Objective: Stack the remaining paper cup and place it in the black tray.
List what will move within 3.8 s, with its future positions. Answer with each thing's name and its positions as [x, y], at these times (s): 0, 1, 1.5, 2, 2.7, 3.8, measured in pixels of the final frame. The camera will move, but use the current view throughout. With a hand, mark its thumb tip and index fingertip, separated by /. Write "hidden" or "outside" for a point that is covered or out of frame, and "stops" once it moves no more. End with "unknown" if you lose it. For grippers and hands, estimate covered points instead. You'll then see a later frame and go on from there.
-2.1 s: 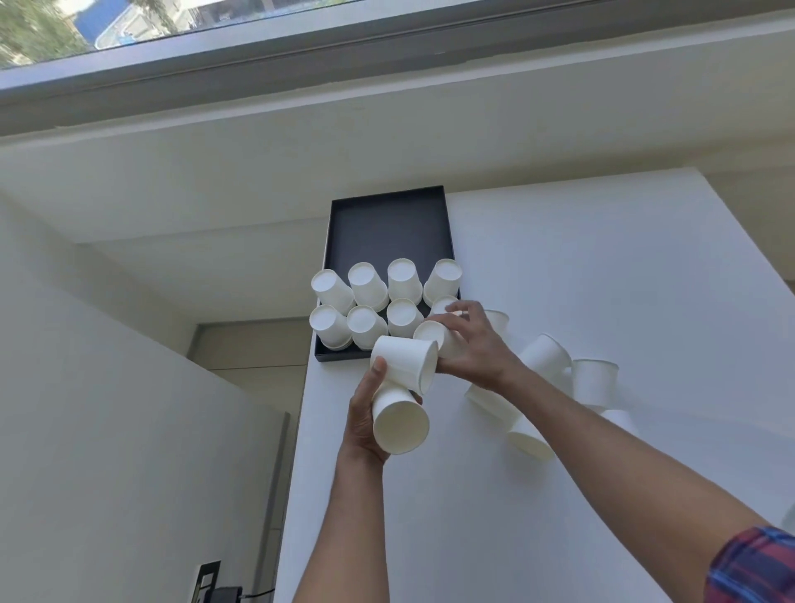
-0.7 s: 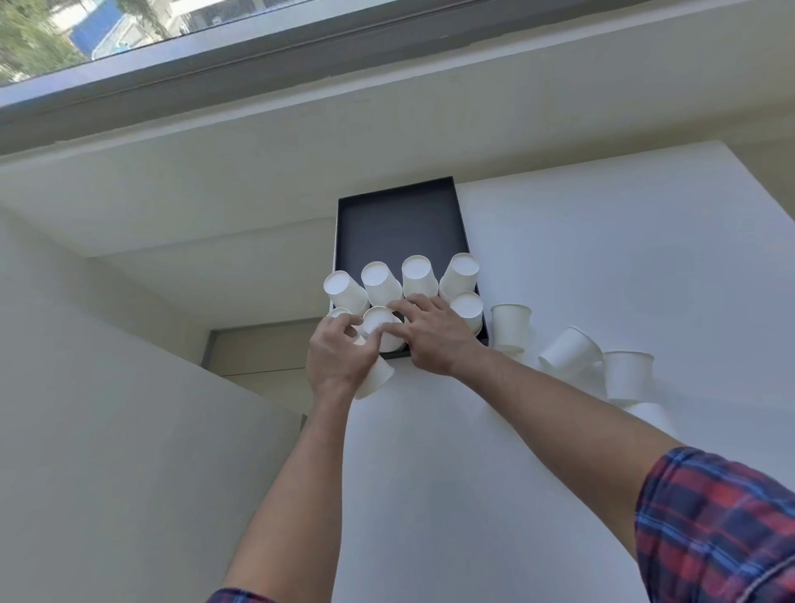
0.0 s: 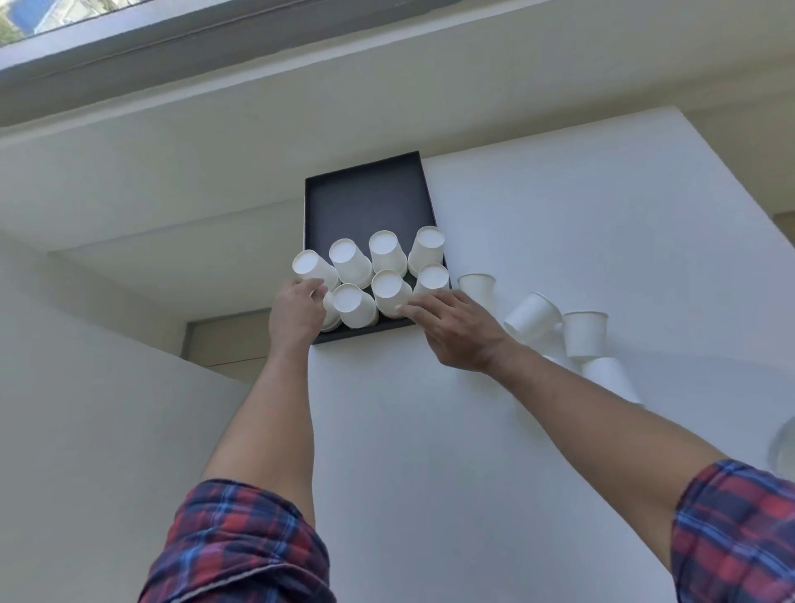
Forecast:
white paper cup: hidden [495, 360] [468, 364] [437, 342] [336, 240] [314, 267]
white paper cup: hidden [528, 418] [504, 425] [492, 397] [461, 246] [421, 249]
left hand: [319, 287]/[323, 283] [512, 364]/[479, 342] [488, 373]/[453, 355] [452, 358]/[424, 323] [344, 253]/[322, 227] [302, 263]/[291, 241]
right hand: [437, 323]/[406, 308] [513, 422]/[510, 382] [500, 444]/[479, 402] [490, 419]/[464, 377] [460, 251]/[474, 219] [435, 259]/[426, 245]

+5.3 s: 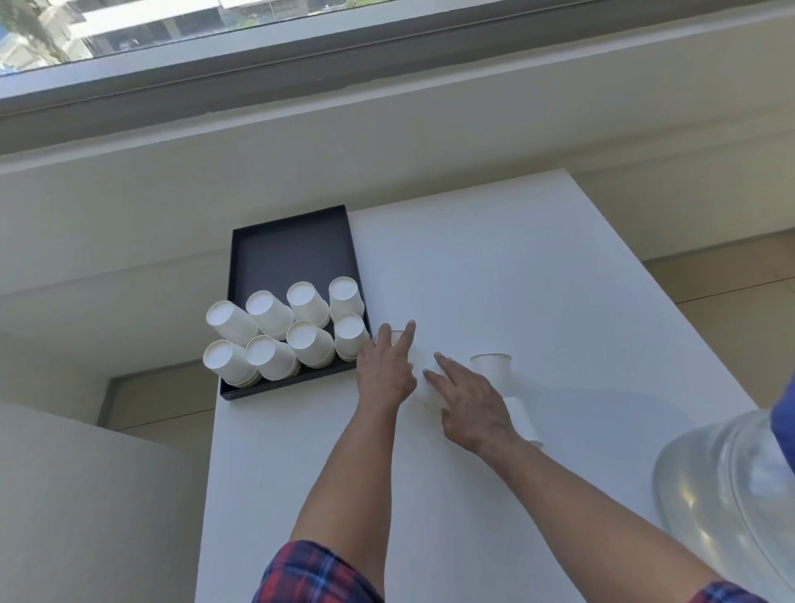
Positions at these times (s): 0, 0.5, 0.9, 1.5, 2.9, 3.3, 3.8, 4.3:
white paper cup: [397, 342] [399, 348] [273, 282] [269, 312] stops
white paper cup: hidden [422, 425] [377, 451] [333, 362] [292, 281] [297, 300] [304, 301] [304, 301]
left hand: [409, 365]/[407, 321] [404, 370]/[406, 314] [290, 302]/[252, 272] [276, 304]/[262, 291] [250, 334]/[256, 295] [251, 335]/[256, 295] [257, 326]/[263, 293] [427, 382]/[415, 358]
right hand: [451, 407]/[429, 366] [429, 448]/[423, 411] [372, 473]/[382, 434] [324, 375]/[344, 332] [297, 288]/[301, 270] [314, 299]/[310, 305] [425, 319]/[419, 305] [467, 378]/[494, 345]

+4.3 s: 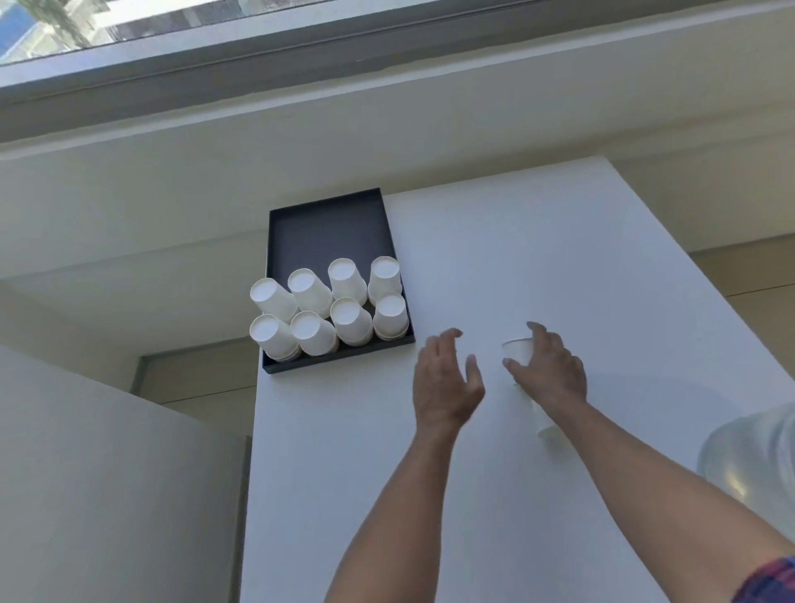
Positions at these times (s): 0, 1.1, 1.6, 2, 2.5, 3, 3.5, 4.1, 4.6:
white paper cup: [519, 358] [394, 296] [395, 307] [391, 314] [388, 317] [388, 317] [388, 317] hidden hidden
white paper cup: [547, 423] [549, 420] [531, 416] [500, 395] [475, 377] [426, 312] [390, 292] [388, 292] [388, 316]
left hand: [471, 360]/[459, 337] [400, 303]/[377, 274] [388, 334]/[395, 311] [390, 350]/[390, 303] [395, 367]/[389, 315] [385, 369]/[383, 314] [380, 371]/[377, 315] [378, 376]/[379, 317] [372, 364]/[375, 317]
right hand: [507, 359]/[534, 328] [550, 407]/[590, 392] [513, 422]/[546, 400] [483, 400]/[509, 371] [458, 380]/[488, 346] [418, 322]/[439, 286] [398, 306]/[408, 270] [395, 297]/[394, 270] [416, 326]/[399, 307]

